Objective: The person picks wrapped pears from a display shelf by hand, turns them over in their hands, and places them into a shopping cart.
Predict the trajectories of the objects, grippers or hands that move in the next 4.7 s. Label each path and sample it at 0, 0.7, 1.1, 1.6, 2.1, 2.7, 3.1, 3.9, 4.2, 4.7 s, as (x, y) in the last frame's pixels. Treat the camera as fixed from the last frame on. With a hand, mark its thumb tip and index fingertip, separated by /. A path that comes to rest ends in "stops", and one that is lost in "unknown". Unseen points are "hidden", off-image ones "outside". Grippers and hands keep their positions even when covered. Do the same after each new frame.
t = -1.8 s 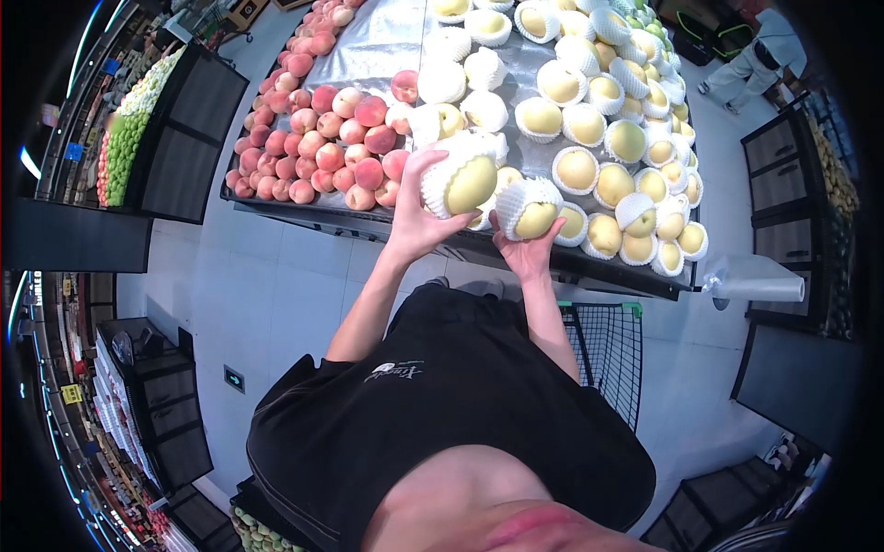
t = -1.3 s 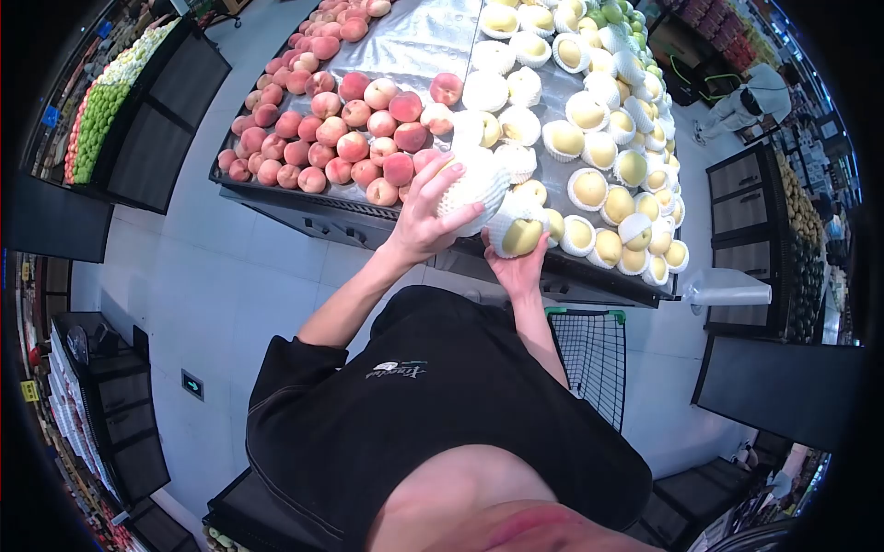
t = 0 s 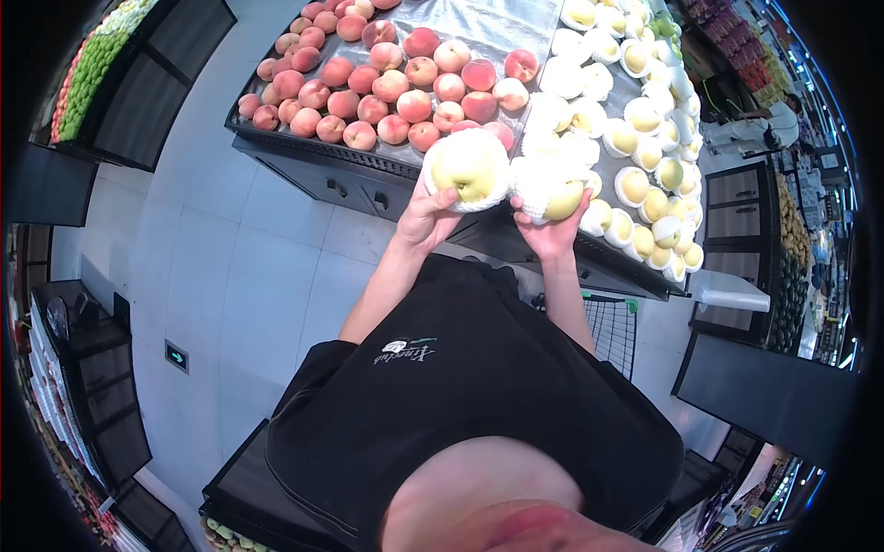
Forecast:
yellow pear: (467, 168) (467, 155) (588, 159) (616, 168) stops
yellow pear in foam net: (550, 190) (562, 186) (581, 244) (630, 265) (642, 247) (644, 202) (634, 202) (654, 206) (654, 218) (639, 233)
white foam net sleeve: (467, 177) (472, 159) (586, 158) (616, 168) stops
left hand: (455, 191)/(460, 143) (437, 146)/(478, 132) (603, 167)/(599, 138) (620, 186)/(638, 163) (623, 188)/(642, 163) (598, 175)/(607, 150) (593, 175)/(606, 150) (599, 177)/(611, 156) (661, 220)/(667, 197) (641, 210)/(644, 199)
right hand: (594, 189)/(538, 166) (599, 191)/(554, 166) (607, 256)/(582, 230) (648, 282)/(631, 253) (660, 259)/(641, 234) (663, 207)/(644, 189) (653, 205)/(635, 190) (675, 212)/(653, 191) (667, 229)/(651, 201) (651, 240)/(628, 211)

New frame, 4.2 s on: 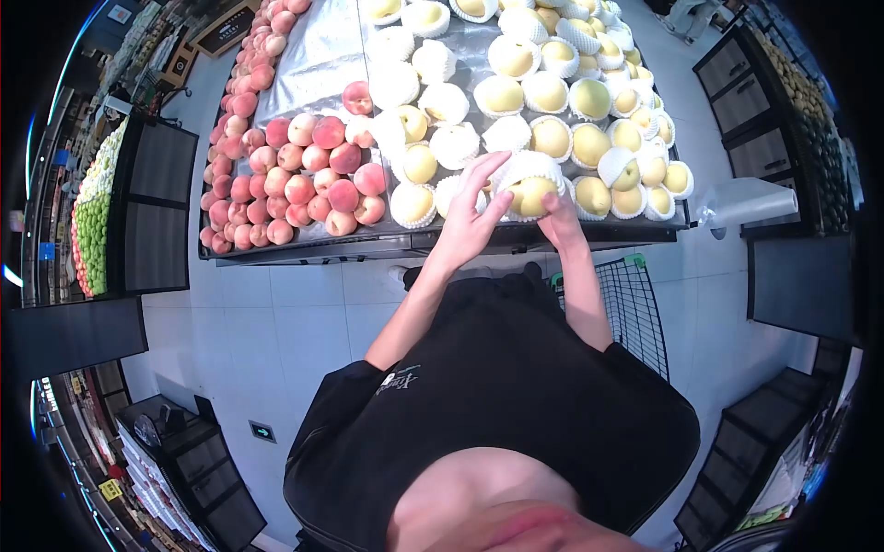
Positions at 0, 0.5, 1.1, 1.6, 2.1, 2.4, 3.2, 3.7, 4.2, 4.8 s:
yellow pear in foam net: (530, 186) (502, 221) (505, 238) (506, 237) (486, 213) (464, 205) (407, 204) (470, 199) (482, 182) (401, 173)
left hand: (511, 196)/(508, 160) (478, 198)/(479, 181) (489, 209)/(486, 194) (491, 208)/(487, 194) (506, 240)/(490, 184) (484, 229)/(449, 171) (380, 214)/(400, 177) (484, 227)/(452, 164) (435, 193)/(462, 180) (413, 189)/(382, 149)
right hand: (546, 193)/(528, 163) (519, 223)/(498, 193) (533, 231)/(490, 206) (538, 226)/(487, 206) (521, 201)/(485, 192) (543, 198)/(484, 195) (495, 192)/(467, 191) (495, 192)/(467, 183) (475, 214)/(495, 166) (465, 186)/(466, 146)

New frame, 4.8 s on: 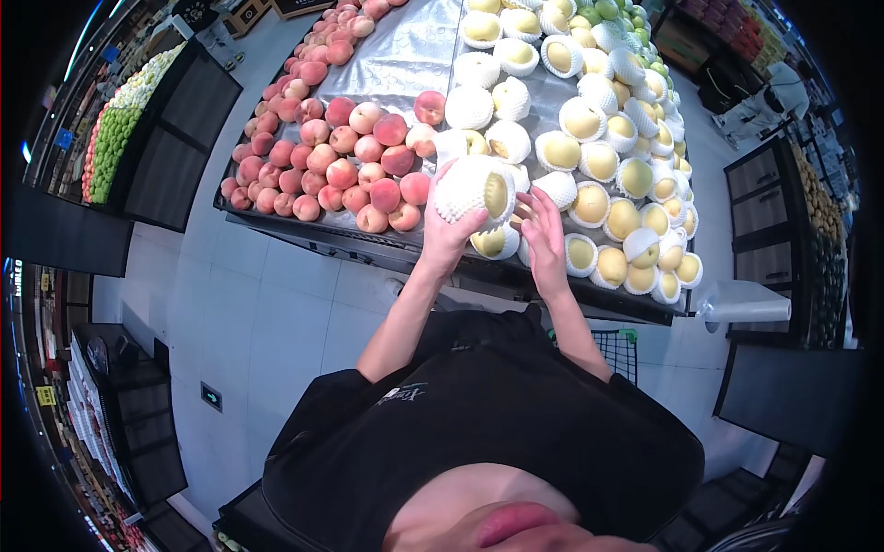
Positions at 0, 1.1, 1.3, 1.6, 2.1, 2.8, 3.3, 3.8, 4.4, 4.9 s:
yellow pear: (555, 190) (555, 190) (555, 190) (555, 190) (560, 190) (546, 195) (521, 192) (531, 193) (545, 230) (558, 247)
yellow pear in foam net: (475, 193) (512, 233) (526, 241) (553, 255) (595, 262) (590, 231) (569, 209) stops
white foam net sleeve: (555, 190) (555, 190) (555, 190) (555, 190) (560, 190) (547, 194) (526, 192) (524, 183) (535, 199) (537, 191)
left hand: (485, 212)/(461, 165) (526, 261)/(497, 201) (525, 260)/(510, 208) (546, 266)/(543, 227) (564, 217)/(580, 182) (558, 199)/(544, 168) (504, 187)/(517, 167) (554, 227)/(508, 163) (528, 210)/(526, 201) (529, 170)/(541, 174)
right hand: (526, 225)/(533, 189) (544, 231)/(514, 216) (556, 237)/(529, 223) (579, 253)/(552, 239) (619, 266)/(601, 249) (586, 229)/(602, 216) (556, 210)/(586, 199) (584, 215)/(556, 184) (562, 243)/(556, 198) (601, 242)/(568, 214)

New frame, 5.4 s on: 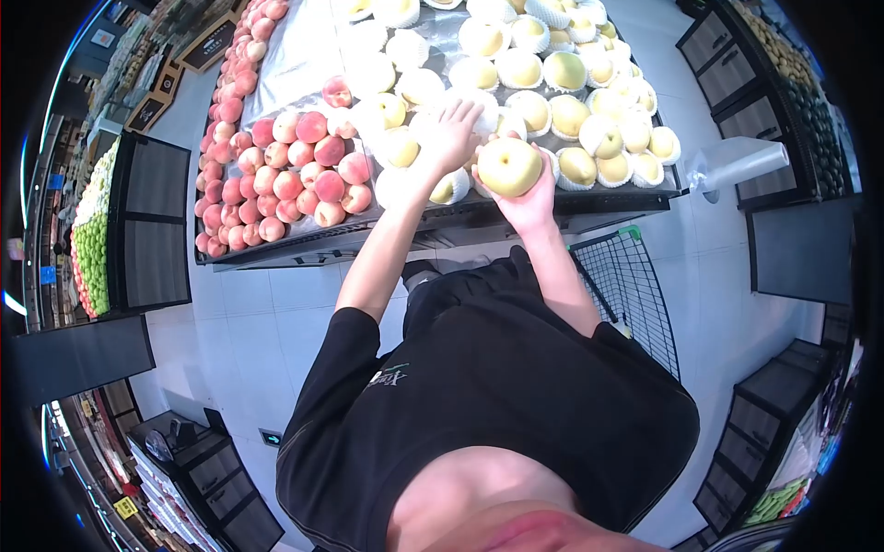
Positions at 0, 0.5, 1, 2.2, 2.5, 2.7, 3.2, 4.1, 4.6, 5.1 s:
yellow pear: (508, 166) (462, 151) (415, 159) (422, 158) (421, 160) (420, 163) (434, 167) (423, 178) (404, 176) (402, 158)
white foam net sleeve: (472, 113) (444, 100) stops
left hand: (477, 138)/(481, 104) (468, 158)/(445, 130) (372, 150)/(397, 124) (393, 160)/(407, 124) (408, 177)/(412, 138) (411, 175)/(418, 141) (466, 178)/(464, 157) (449, 192)/(409, 150) (394, 199)/(378, 153) (359, 165)/(379, 130)
right hand: (541, 148)/(511, 134) (494, 135)/(477, 122) (452, 122)/(425, 134) (458, 123)/(424, 124) (461, 126)/(417, 121) (461, 129)/(423, 121) (421, 138)/(418, 129) (450, 147)/(423, 146) (414, 203)/(408, 141) (419, 177)/(421, 123)

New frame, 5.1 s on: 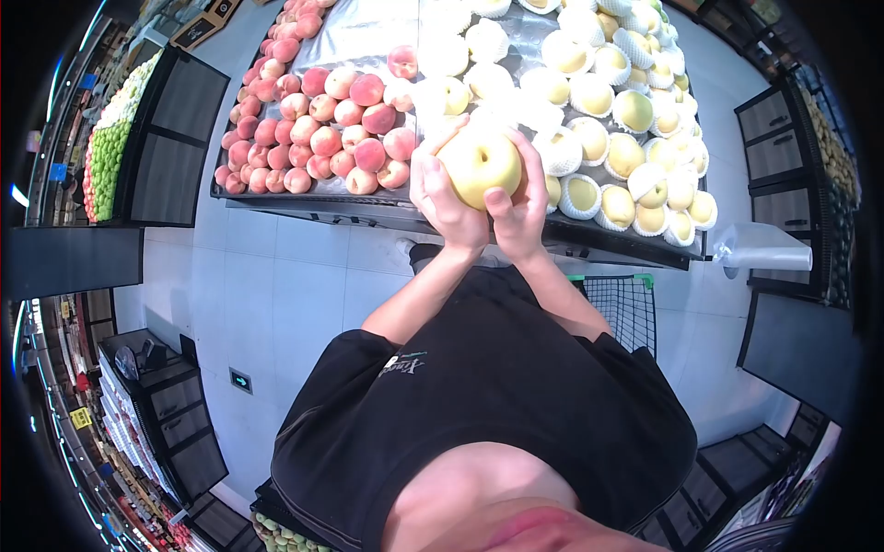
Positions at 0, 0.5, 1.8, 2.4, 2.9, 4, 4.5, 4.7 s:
yellow pear: (479, 167) (508, 157) (508, 151) (506, 148) (523, 145) (489, 168) (494, 169) (511, 167)
left hand: (432, 159)/(457, 126) (456, 111)/(473, 94) (468, 130)/(500, 108) (470, 125)/(502, 110) (489, 121)/(519, 108) (455, 141)/(498, 135) (459, 148)/(485, 131) (468, 151)/(474, 125)
right hand: (494, 195)/(503, 133) (507, 169)/(533, 122) (553, 145)/(521, 116) (547, 138)/(516, 120) (558, 127)/(528, 106) (559, 140)/(543, 170) (534, 149)/(492, 138) (550, 152)/(516, 132)

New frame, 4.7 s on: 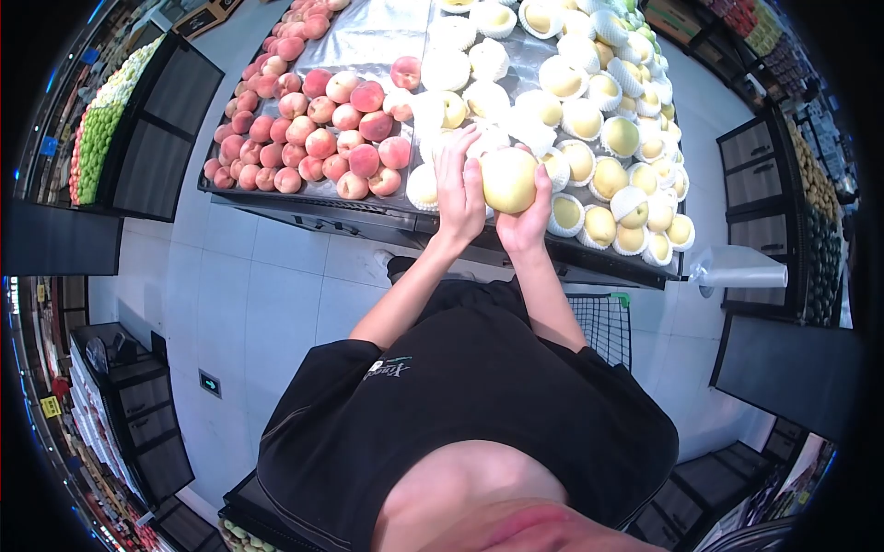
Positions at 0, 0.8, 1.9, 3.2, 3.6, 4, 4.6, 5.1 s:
yellow pear: (508, 179) (527, 172) (512, 176) (573, 190) (569, 159) (567, 161) (565, 172) (540, 187)
white foam net sleeve: (529, 130) (529, 130) (529, 130) (546, 132) (536, 132) (538, 133) (555, 170) (536, 186)
left hand: (471, 160)/(478, 137) (497, 198)/(496, 150) (480, 150)/(508, 149) (524, 115)/(515, 101) (527, 135)/(519, 123) (540, 145)/(529, 131) (533, 160)/(532, 124) (507, 152)/(511, 140)
right hand: (547, 167)/(515, 147) (523, 199)/(544, 138) (495, 197)/(534, 152) (588, 199)/(573, 176) (551, 172)/(591, 141) (527, 172)/(585, 139) (595, 169)/(554, 144) (575, 178)/(528, 159)

